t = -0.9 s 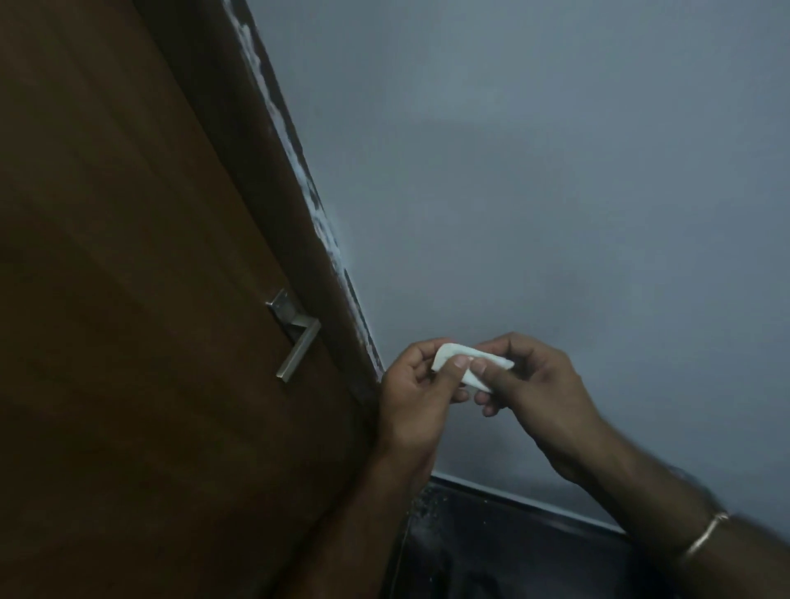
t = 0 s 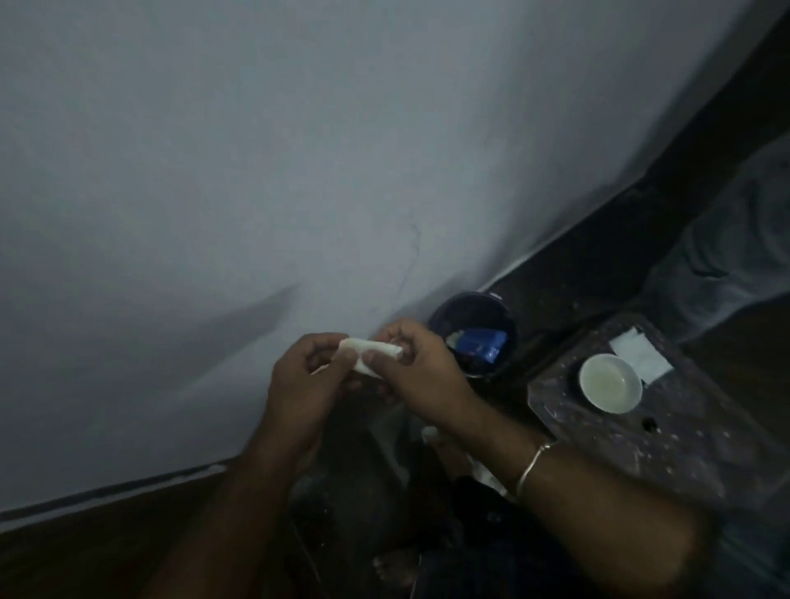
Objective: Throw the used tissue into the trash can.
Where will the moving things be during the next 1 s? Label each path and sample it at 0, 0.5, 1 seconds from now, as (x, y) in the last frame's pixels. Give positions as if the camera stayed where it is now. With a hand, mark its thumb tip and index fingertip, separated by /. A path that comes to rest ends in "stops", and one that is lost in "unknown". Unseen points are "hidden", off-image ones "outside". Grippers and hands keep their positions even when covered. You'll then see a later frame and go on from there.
folded white tissue: (368, 353) (468, 329) hidden
left hand: (350, 353)/(350, 344) (470, 339)/(477, 328) (453, 353)/(456, 339)
right hand: (372, 356)/(379, 349) (475, 329)/(477, 326) (464, 332)/(472, 322)

